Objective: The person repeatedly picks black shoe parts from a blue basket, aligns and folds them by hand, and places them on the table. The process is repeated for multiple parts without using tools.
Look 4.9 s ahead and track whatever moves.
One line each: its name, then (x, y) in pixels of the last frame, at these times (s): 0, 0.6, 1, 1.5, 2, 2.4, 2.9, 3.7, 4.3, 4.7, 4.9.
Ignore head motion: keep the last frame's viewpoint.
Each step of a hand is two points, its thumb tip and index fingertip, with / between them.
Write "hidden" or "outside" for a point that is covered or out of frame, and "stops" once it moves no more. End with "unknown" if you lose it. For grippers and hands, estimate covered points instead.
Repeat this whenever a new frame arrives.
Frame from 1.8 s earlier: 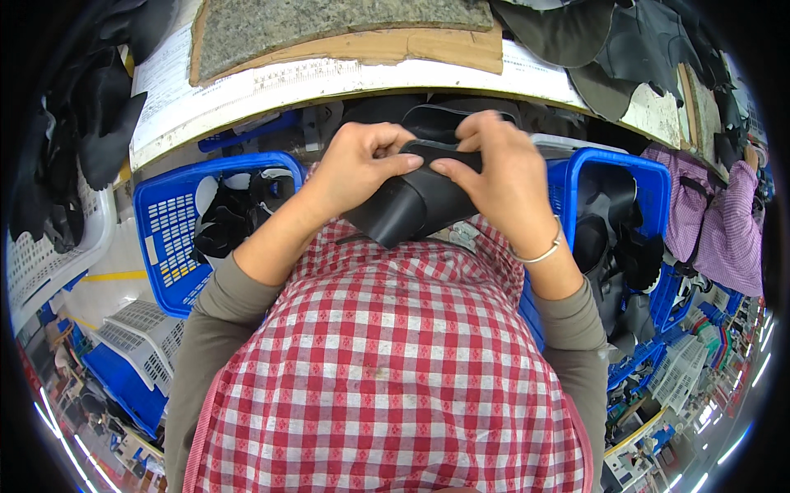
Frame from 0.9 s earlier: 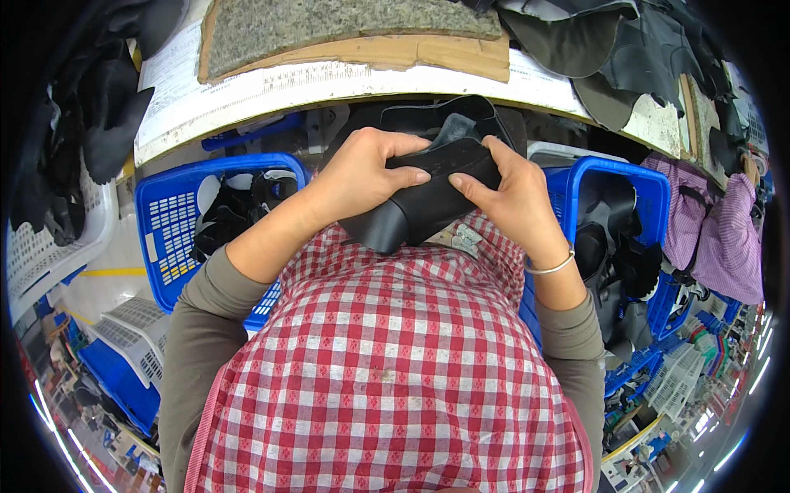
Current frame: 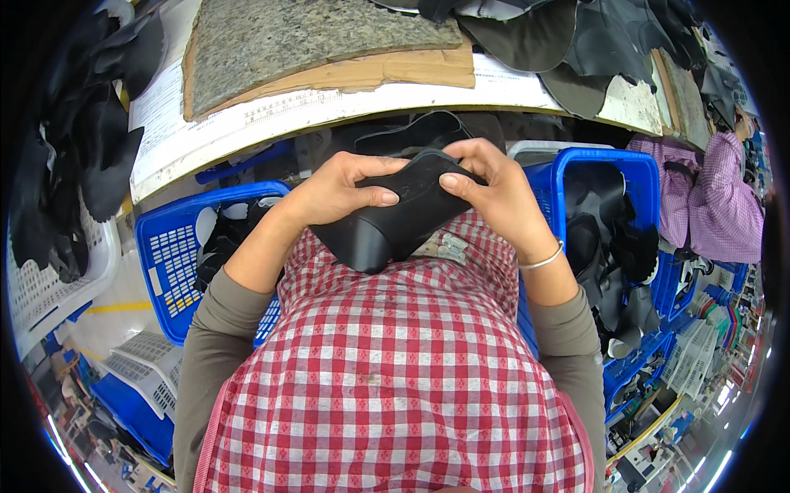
black leather shoe upper: (401, 200) (407, 202) (389, 208) (381, 203) (378, 210) (420, 210) (424, 197) (132, 74) (134, 92) stops
black leather shoe upper with gray lining: hidden hidden hidden hidden hidden hidden hidden outside outside outside (378, 33)
left hand: (396, 200)/(415, 165) (416, 169)/(429, 155) (429, 164)/(419, 167) (411, 156)/(409, 163) (411, 171)/(398, 168) (449, 168)/(452, 161) (413, 194)/(414, 181) (145, 83)/(107, 75) (164, 69)/(152, 48) (312, 63)/outside (289, 94)/outside
right hand: (439, 177)/(451, 161) (430, 185)/(451, 169) (417, 183)/(446, 159) (405, 186)/(439, 160) (402, 185)/(428, 164) (441, 182)/(449, 176) (467, 187)/(472, 177) (512, 1)/outside outside (484, 8)/outside (475, 19)/outside

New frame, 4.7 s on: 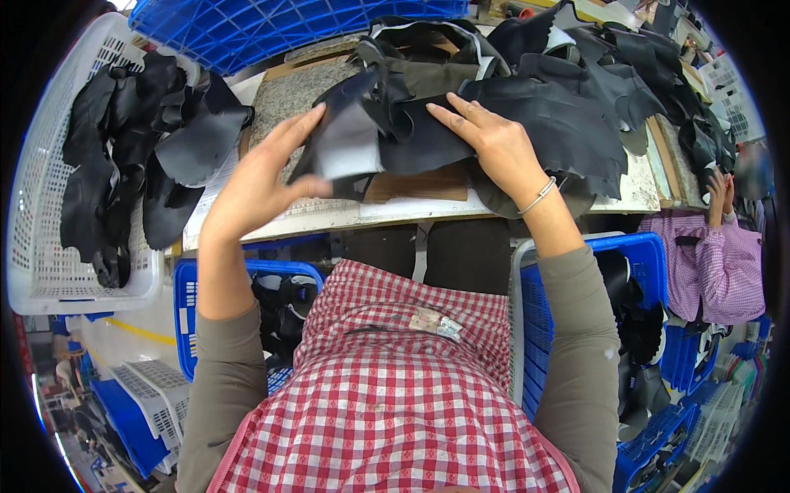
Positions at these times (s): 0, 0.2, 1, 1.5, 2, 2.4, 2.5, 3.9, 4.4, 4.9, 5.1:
black leather shoe upper with gray lining: (389, 129) (380, 161) (341, 168) (349, 150) (356, 150) (328, 179) (322, 179) (320, 148) (337, 144) (355, 131) (356, 140)
left hand: (328, 189)/(326, 109) (310, 212)/(324, 115) (305, 224)/(306, 198) (297, 188)/(295, 172) (308, 207)/(313, 203) (324, 248)/(322, 227) (321, 251)/(320, 230) (328, 207)/(332, 193) (365, 202)/(363, 172) (383, 228)/(415, 198) (379, 242)/(423, 213)
right hand: (470, 126)/(434, 102) (465, 136)/(430, 116) (390, 190)/(380, 178) (433, 241)/(422, 241) (418, 193)/(413, 164) (370, 222)/(359, 213) (369, 224)/(358, 215) (396, 132)/(392, 134) (404, 132)/(397, 138) (430, 135)/(426, 136) (434, 144)/(427, 141)

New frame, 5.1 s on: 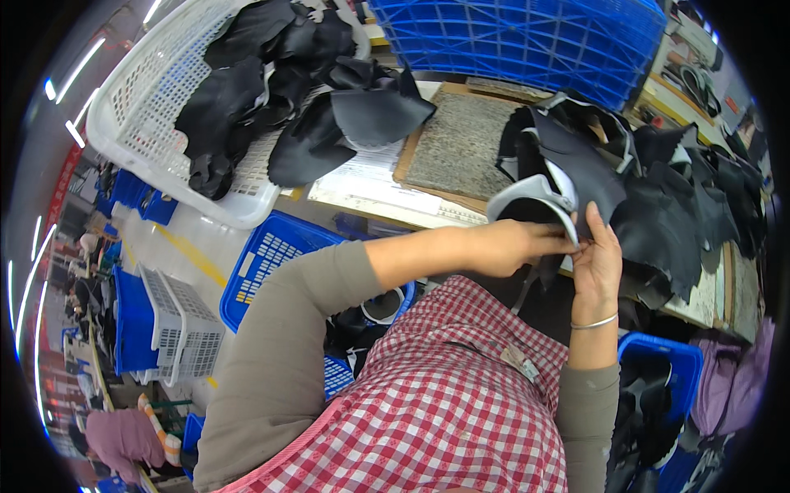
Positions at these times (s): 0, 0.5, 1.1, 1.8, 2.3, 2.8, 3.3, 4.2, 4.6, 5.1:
black leather shoe upper with gray lining: (562, 179) (579, 209) (552, 218) (575, 283) (544, 288) (539, 292) (546, 298) (530, 304) (531, 305) (533, 310)
left hand: (530, 263)/(573, 253) (537, 260)/(579, 248) (506, 224)/(506, 223) (451, 205)/(454, 199) (499, 269)/(507, 317) (484, 296)/(494, 284) (523, 332)/(540, 321) (513, 322)/(531, 315) stops
right hand: (593, 206)/(586, 202) (599, 238)/(592, 229) (552, 254)/(550, 272) (583, 302)/(603, 307) (548, 346)/(553, 344) (543, 345)/(542, 339) (538, 355)/(538, 344) (530, 328)/(546, 336) (529, 331)/(543, 338) (529, 335)/(542, 339)

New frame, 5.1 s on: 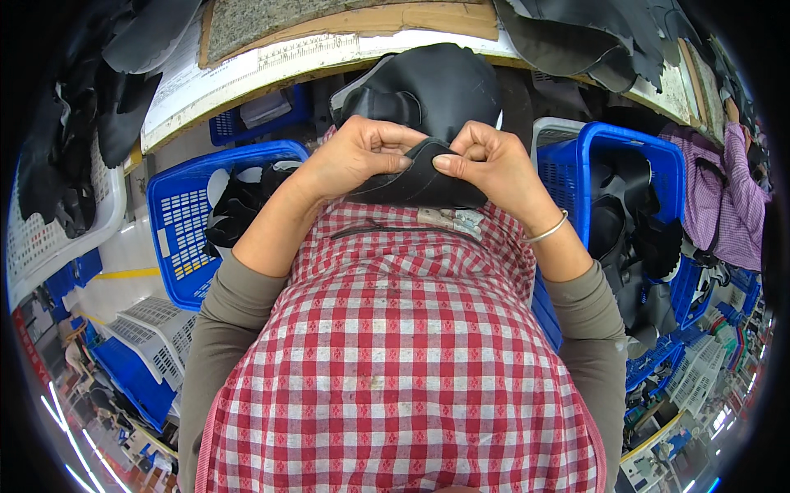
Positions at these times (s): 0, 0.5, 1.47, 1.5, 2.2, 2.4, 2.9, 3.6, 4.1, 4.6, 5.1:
black leather shoe upper with gray lining: (426, 129) (429, 133) (414, 177) (410, 177) (398, 171) (400, 165) (392, 174) (384, 174) (390, 195) (374, 194) (360, 184)
left hand: (406, 163)/(430, 144) (425, 160)/(429, 149) (391, 160)/(413, 148) (391, 153)/(409, 145) (385, 147)/(403, 144) (385, 176)/(385, 120) (378, 170)/(362, 105) (384, 179)/(370, 124) (399, 144)/(397, 122) (335, 167)/(310, 144) (317, 148)/(311, 149)
right hand: (434, 163)/(456, 162) (450, 167)/(448, 161) (432, 199)/(435, 175) (426, 198)/(431, 173) (411, 188)/(419, 174) (414, 188)/(426, 179) (394, 182)/(416, 160) (390, 192)/(404, 157) (410, 199)/(408, 167) (398, 159)/(402, 138) (392, 149)/(404, 132)

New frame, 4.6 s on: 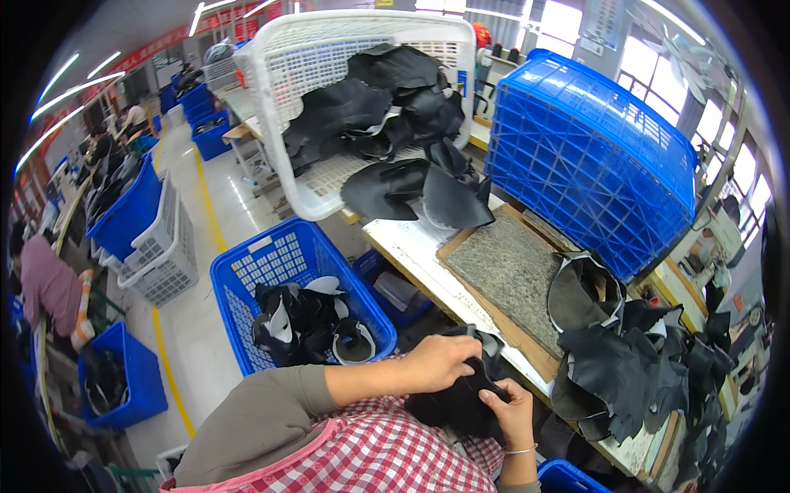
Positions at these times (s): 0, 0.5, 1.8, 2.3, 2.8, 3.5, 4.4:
black leather shoe upper with gray lining: (463, 394) (440, 389) (460, 394) (461, 392) (450, 390) (420, 369) (473, 388)
left hand: (469, 372)/(474, 358) (448, 358)/(443, 355) (462, 381)/(471, 361) (464, 388)/(461, 373) (463, 375)/(466, 368) (434, 255)/(438, 268) (428, 392)/(487, 359)
right hand: (481, 392)/(488, 387) (468, 390)/(478, 388) (479, 372)/(473, 373) (478, 371)/(469, 373) (445, 401)/(455, 391) (471, 391)/(471, 391) (492, 410)/(501, 398)

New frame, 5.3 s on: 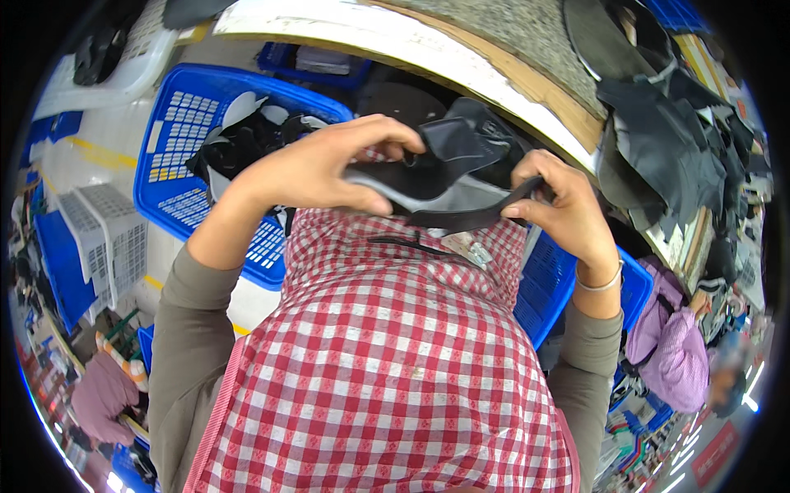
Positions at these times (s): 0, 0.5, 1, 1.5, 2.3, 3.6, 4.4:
black leather shoe upper with gray lining: (444, 179) (418, 170) (440, 167) (470, 172) (470, 193) (437, 178) (456, 191)
left hand: (383, 223)/(417, 148) (421, 140)/(426, 121) (415, 140)/(432, 95) (422, 174)/(448, 154) (408, 229)/(429, 223) (428, 169)/(426, 153) (472, 143)/(495, 128)
right hand: (507, 214)/(520, 189) (506, 207)/(517, 178) (497, 221)/(514, 196) (511, 230)/(529, 210) (497, 249)/(506, 232) (480, 213)/(481, 211) (483, 196)/(486, 192)

